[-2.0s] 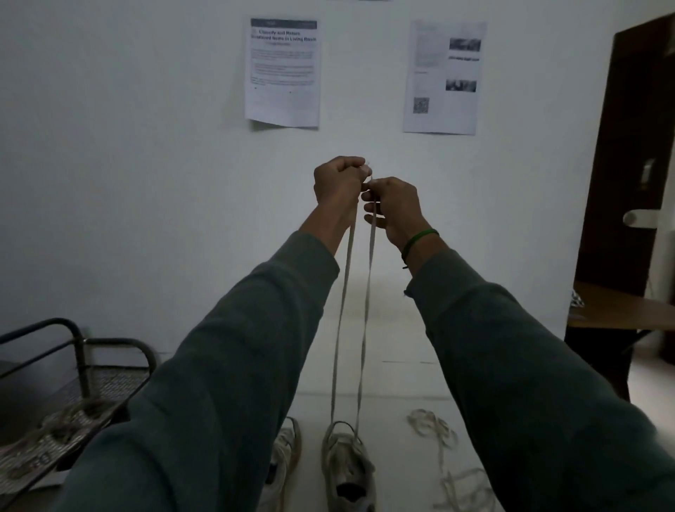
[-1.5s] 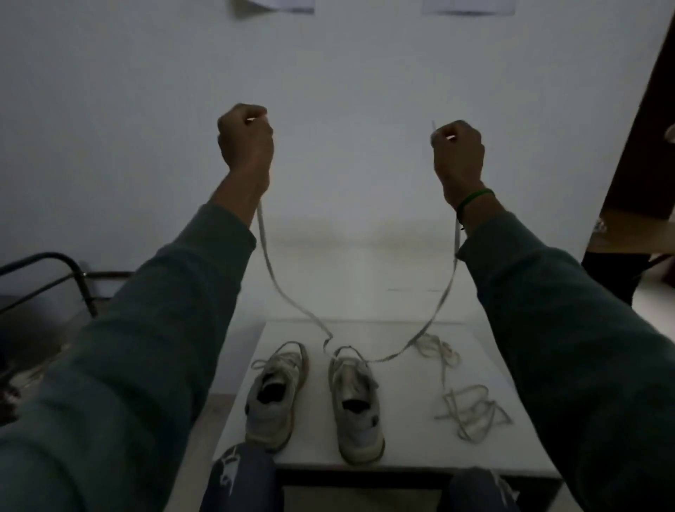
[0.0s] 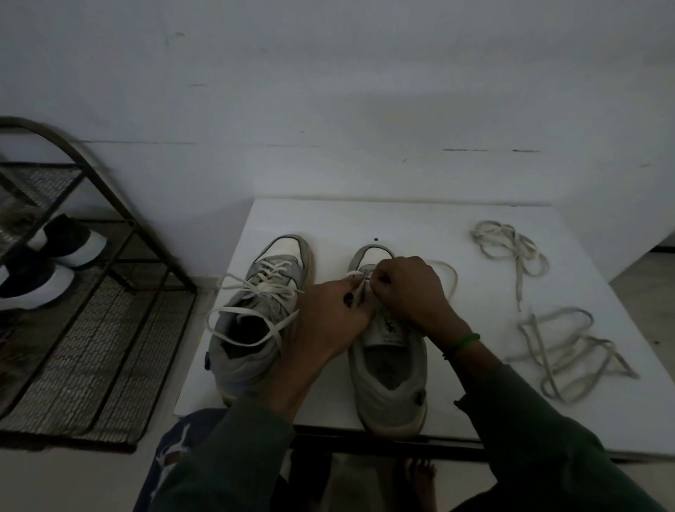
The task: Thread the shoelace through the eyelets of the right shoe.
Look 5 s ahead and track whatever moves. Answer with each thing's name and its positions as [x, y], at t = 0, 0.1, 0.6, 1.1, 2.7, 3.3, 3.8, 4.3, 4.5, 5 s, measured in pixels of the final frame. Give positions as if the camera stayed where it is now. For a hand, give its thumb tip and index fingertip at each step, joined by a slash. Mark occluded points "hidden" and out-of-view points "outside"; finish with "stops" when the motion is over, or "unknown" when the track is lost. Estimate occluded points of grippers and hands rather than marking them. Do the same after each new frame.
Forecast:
grey and white sneaker: [386, 343] [386, 345] [387, 344] [388, 349] [404, 344] stops
off-white flat shoelace: [365, 283] [364, 284] [357, 283] [357, 290] [342, 303] [334, 308] [383, 271] [396, 280] stops
left hand: [372, 293]/[374, 281] [373, 303]/[374, 288] [370, 308]/[366, 297] [369, 313]/[370, 291] [347, 336]/[347, 327] [287, 212]/[288, 154] [377, 267]/[387, 273] [392, 280]/[386, 290] [393, 279]/[390, 287] [389, 276]/[389, 273]
right hand: [377, 274]/[379, 285] [376, 278]/[378, 289] [363, 277]/[355, 275] [365, 274]/[357, 271] [312, 277]/[313, 303] [273, 382]/[289, 389] [412, 264]/[411, 265] [411, 282]/[417, 291] [415, 288]/[417, 294] [407, 271]/[409, 292]

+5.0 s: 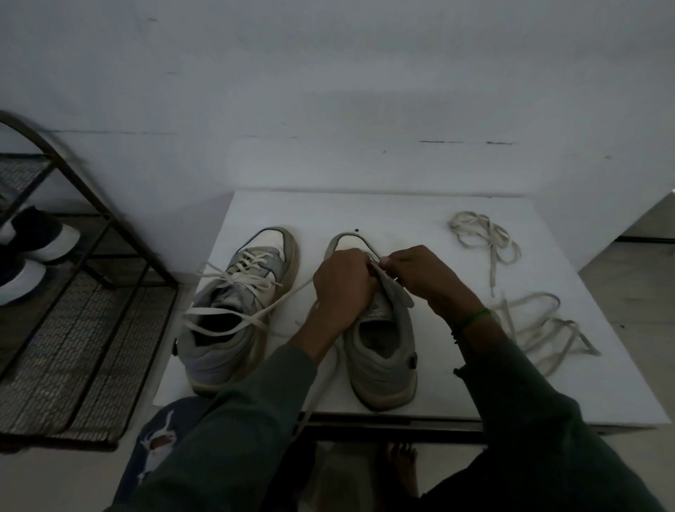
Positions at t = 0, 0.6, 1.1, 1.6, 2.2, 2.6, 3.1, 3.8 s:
off-white flat shoelace: [376, 265] [382, 256] [378, 266] [405, 254] [391, 261] [397, 265] [361, 265] [349, 272]
left hand: [367, 264]/[367, 261] [367, 265]/[364, 268] [364, 266]/[364, 269] [366, 267]/[353, 243] [352, 286]/[344, 294] [371, 284]/[344, 279] [358, 265]/[351, 281] [338, 269]/[357, 278]
right hand: [384, 258]/[387, 279] [407, 234]/[393, 236] [373, 263]/[386, 276] [587, 180]/[574, 181] [430, 229]/[430, 241] [437, 242]/[430, 225] [365, 258]/[371, 262] [366, 268]/[361, 260]

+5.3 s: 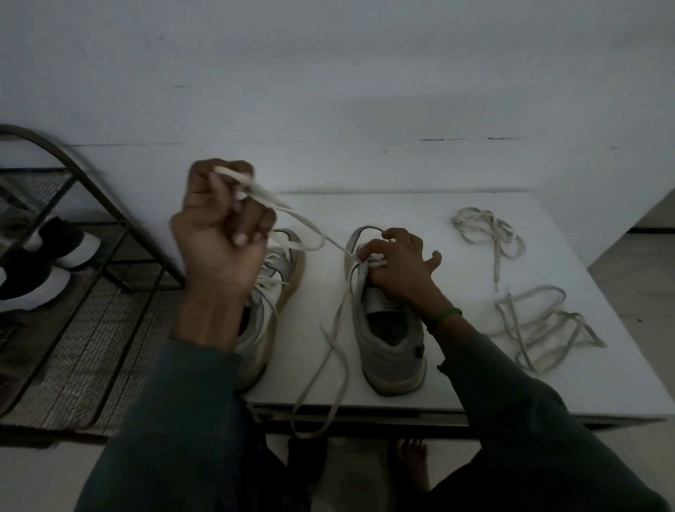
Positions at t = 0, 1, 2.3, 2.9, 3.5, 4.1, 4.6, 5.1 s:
off-white flat shoelace: [332, 243] [344, 270] [351, 257] [352, 210] [343, 272] [361, 228] [348, 283] [384, 258]
left hand: [241, 178]/[239, 179] [332, 271]/[330, 266] [311, 246]/[311, 238] [342, 235]/[307, 230] [356, 218]/[362, 258] [310, 206]/[295, 182] [381, 243]/[364, 267] [387, 259]/[387, 264]
right hand: [373, 270]/[358, 257] [375, 270]/[358, 260] [370, 255]/[353, 246] [410, 157]/[391, 169] [355, 235]/[341, 206] [419, 188]/[430, 224] [376, 257]/[390, 272] [393, 261]/[403, 270]

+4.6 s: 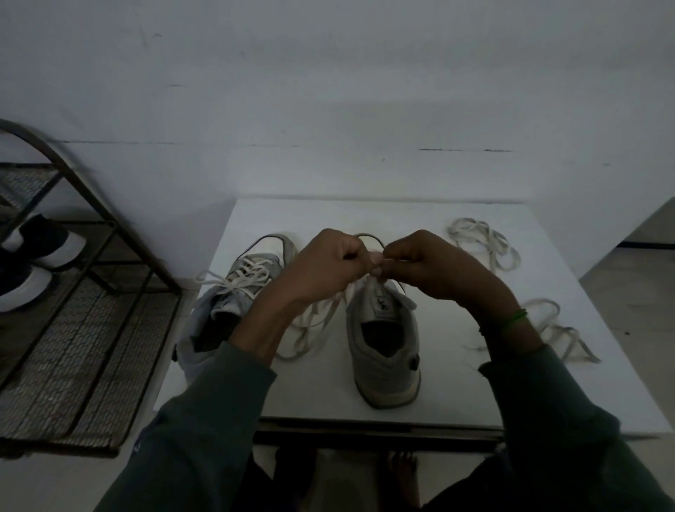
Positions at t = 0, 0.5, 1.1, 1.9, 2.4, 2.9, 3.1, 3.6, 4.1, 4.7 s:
off-white flat shoelace: [343, 293] [380, 268] [387, 272] [403, 264] [404, 260] [384, 270] [399, 267] [374, 268] [361, 273] [356, 277]
left hand: [378, 253]/[361, 277] [383, 269]/[382, 274] [380, 271]/[383, 273] [378, 273]/[378, 274] [370, 275]/[364, 254] [379, 274]/[360, 255] [387, 273]/[356, 256] [371, 282]/[353, 302] [351, 280]/[352, 302] [350, 266]/[358, 283]
right hand: [372, 267]/[386, 283] [389, 271]/[399, 280] [402, 278]/[396, 280] [522, 199]/[521, 197] [520, 192]/[521, 206] [392, 272]/[397, 277] [422, 241]/[418, 252] [392, 270]/[385, 263] [368, 276]/[372, 271] [365, 277]/[361, 271]

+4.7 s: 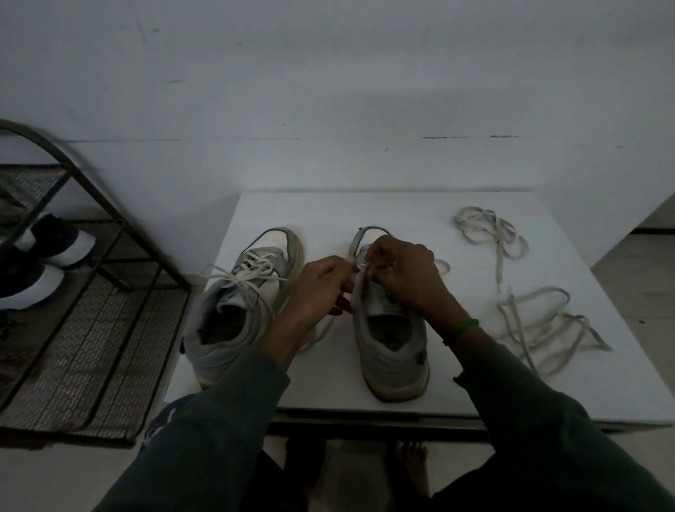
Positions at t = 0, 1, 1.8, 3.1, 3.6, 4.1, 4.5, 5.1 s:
off-white flat shoelace: [360, 267] [352, 262] [350, 274] [354, 247] [355, 234] [369, 224] [382, 266] [382, 261]
left hand: [353, 257]/[362, 273] [314, 235]/[304, 218] [352, 260]/[347, 284] [344, 223]/[338, 250] [331, 210]/[320, 180] [360, 219]/[361, 225] [395, 234]/[395, 252] [386, 265]/[387, 264]
right hand: [369, 267]/[365, 261] [369, 282]/[362, 263] [372, 280]/[358, 269] [373, 229]/[363, 238] [431, 208]/[417, 222] [445, 196]/[437, 192] [389, 242]/[391, 238] [405, 270]/[405, 282]

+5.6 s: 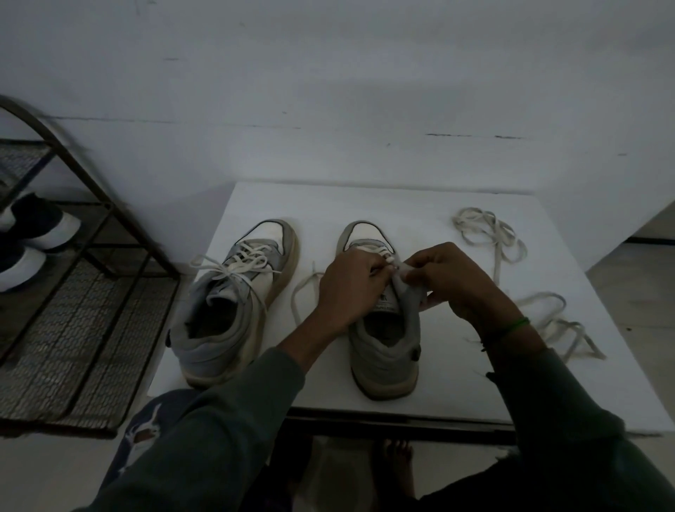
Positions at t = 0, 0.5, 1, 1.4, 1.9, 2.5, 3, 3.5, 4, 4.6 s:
off-white flat shoelace: [384, 260] [387, 255] [400, 265] [405, 262] [375, 259] [377, 259] [377, 260] [357, 258] [351, 260] [350, 261]
left hand: [393, 261]/[389, 269] [394, 254]/[389, 256] [386, 259]/[381, 264] [377, 266]/[364, 237] [350, 259]/[346, 260] [321, 268]/[328, 278] [338, 240]/[323, 260] [347, 267]/[349, 276] [350, 267]/[351, 275] [345, 261]/[350, 277]
right hand: [405, 276]/[397, 279] [399, 262]/[398, 272] [467, 204]/[477, 215] [584, 196]/[573, 209] [395, 266]/[399, 272] [467, 250]/[474, 252] [469, 239]/[455, 220] [365, 264]/[359, 255] [356, 267]/[359, 260] [357, 271]/[355, 259]

